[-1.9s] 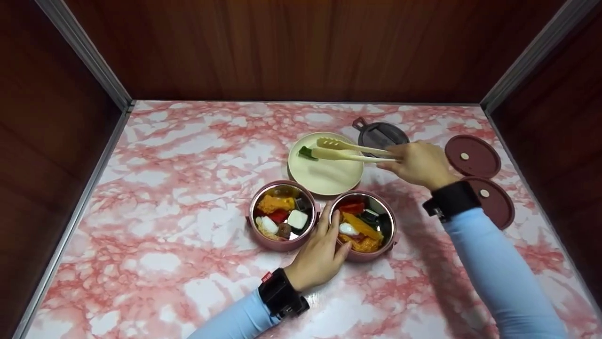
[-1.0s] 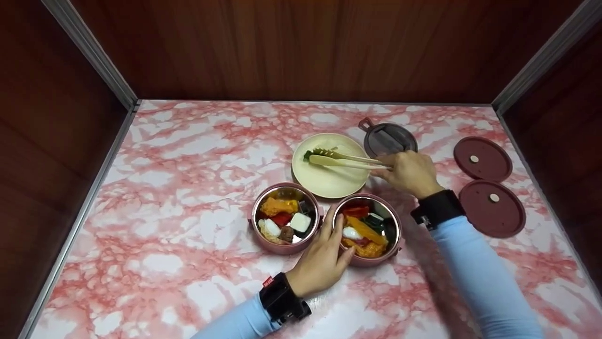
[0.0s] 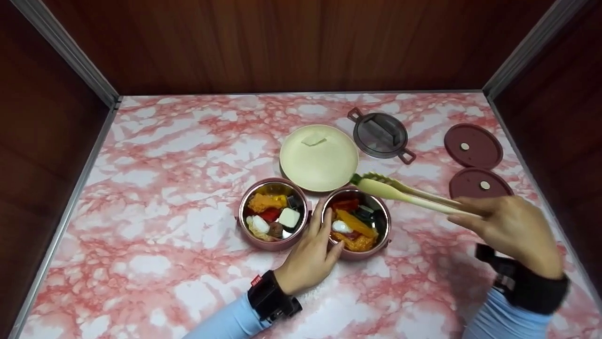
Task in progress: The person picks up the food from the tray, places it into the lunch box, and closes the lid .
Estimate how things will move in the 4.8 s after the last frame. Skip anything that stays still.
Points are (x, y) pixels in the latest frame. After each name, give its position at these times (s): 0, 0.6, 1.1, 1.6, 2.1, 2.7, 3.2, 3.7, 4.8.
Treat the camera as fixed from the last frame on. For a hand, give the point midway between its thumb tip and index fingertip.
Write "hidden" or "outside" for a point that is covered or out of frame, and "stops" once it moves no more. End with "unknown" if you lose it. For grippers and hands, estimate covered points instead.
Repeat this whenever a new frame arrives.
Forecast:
yellow-green tongs: (414, 197) (411, 218) (402, 234) (410, 213) (401, 176) (354, 130) (350, 129) (353, 136) (391, 162)
green vegetable piece: (357, 180) (350, 206) (338, 234) (345, 240) stops
pale food slice: (313, 140) (313, 140) (313, 140) (313, 140) (313, 140) (313, 140) (313, 140) (310, 143) (333, 152)
right hand: (455, 206) (449, 221) (437, 233) (446, 217) (436, 187) (386, 129) (378, 125) (381, 138) (426, 166)

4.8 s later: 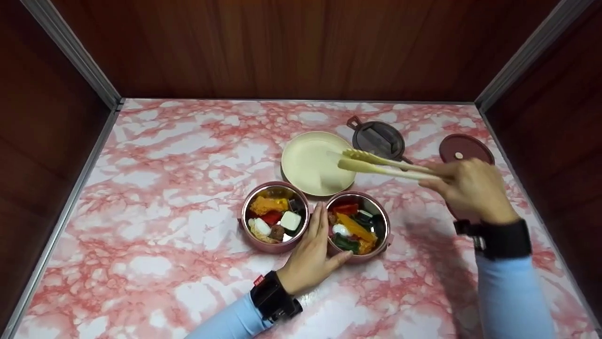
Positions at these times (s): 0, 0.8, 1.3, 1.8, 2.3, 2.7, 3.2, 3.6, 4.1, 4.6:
yellow-green tongs: (390, 168) (403, 224) (399, 221) (407, 199) (382, 171) (357, 162) (342, 165) stops
pale food slice: (336, 157) (347, 213) stops
right hand: (424, 172) (443, 232) (436, 227) (442, 208) (412, 177) (382, 167) (362, 166) (360, 164) (363, 164) (365, 164)

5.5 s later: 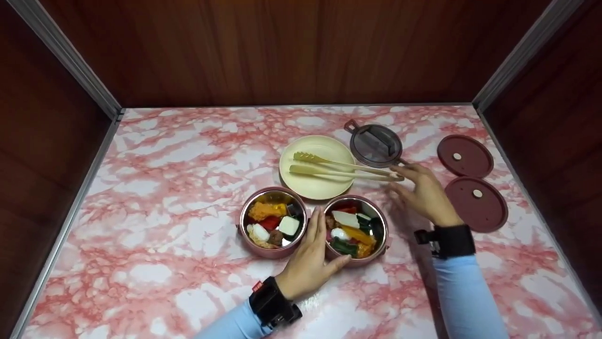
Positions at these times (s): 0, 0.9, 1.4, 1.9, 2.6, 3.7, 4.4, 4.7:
maroon round lid: (476, 203) (476, 203) (479, 205) (475, 206) (463, 190) (378, 216) (365, 225) (365, 227)
right hand: (395, 173) (507, 205) (504, 218) (505, 208) (493, 188) (404, 195) (387, 204) (384, 206)

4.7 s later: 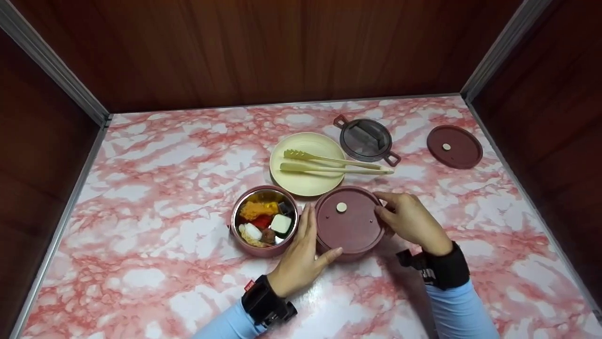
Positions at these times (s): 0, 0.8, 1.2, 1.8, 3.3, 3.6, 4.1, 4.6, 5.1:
left hand: (331, 224) (333, 222) (332, 220) (331, 220) (330, 214) (332, 213) (340, 213) stops
right hand: (374, 199) (374, 199) (375, 203) (376, 210) (371, 219) (370, 219) (360, 220) stops

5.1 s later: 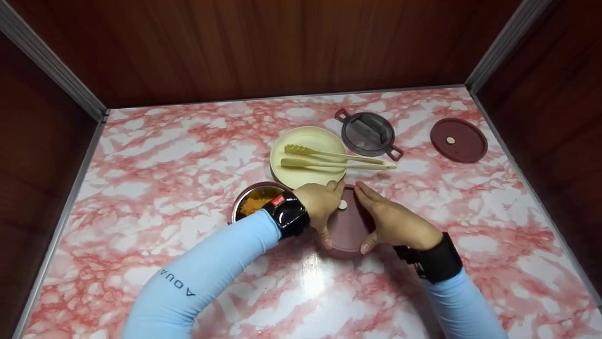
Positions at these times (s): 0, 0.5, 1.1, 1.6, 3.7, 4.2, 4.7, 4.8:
maroon round lid: (348, 219) (349, 226) (362, 231) (368, 230) (353, 211) stops
maroon steel-lined lunch box bowl: (348, 227) (348, 227) (352, 229) (356, 230) (358, 219) stops
left hand: (342, 209) (341, 208) (338, 211) (341, 225) (356, 208) stops
right hand: (362, 216) (370, 205) (371, 203) (376, 199) (485, 150) unknown

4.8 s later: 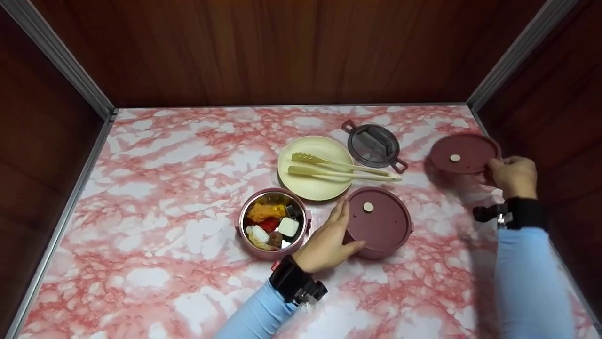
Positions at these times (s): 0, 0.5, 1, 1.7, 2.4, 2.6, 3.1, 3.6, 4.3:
maroon round lid: (465, 153) (408, 166) (340, 201) (301, 196) (277, 210) (276, 212) (274, 218) stops
left hand: (360, 217) (348, 197) (310, 178) (273, 177) (251, 197) (250, 201) (249, 209) stops
right hand: (493, 162) (445, 174) (380, 194) (337, 193) (309, 204) (306, 207) stops

